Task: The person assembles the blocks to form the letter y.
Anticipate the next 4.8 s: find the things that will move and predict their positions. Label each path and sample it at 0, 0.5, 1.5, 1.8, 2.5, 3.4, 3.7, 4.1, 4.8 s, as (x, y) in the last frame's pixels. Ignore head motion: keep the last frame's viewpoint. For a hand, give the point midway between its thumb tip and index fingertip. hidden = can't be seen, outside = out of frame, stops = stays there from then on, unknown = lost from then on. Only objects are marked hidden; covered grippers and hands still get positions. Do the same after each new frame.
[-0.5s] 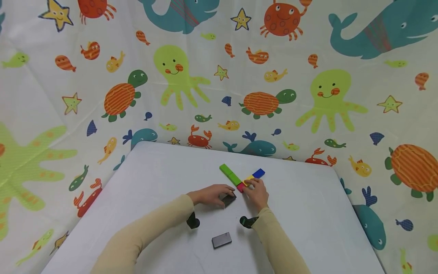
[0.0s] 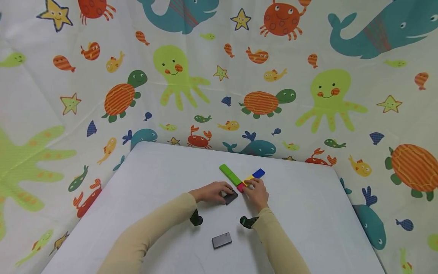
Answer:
left hand: (226, 199) (228, 198) (229, 196) (229, 196) (229, 196) (220, 221) (218, 236) (220, 239) (222, 240)

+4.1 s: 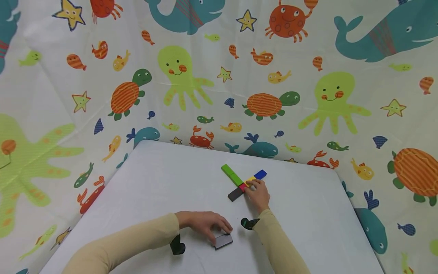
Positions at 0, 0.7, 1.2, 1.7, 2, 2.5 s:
dark gray block: (223, 241) (225, 239) (227, 229) (223, 203) stops
left hand: (220, 240) (222, 241) (223, 230) (219, 205) stops

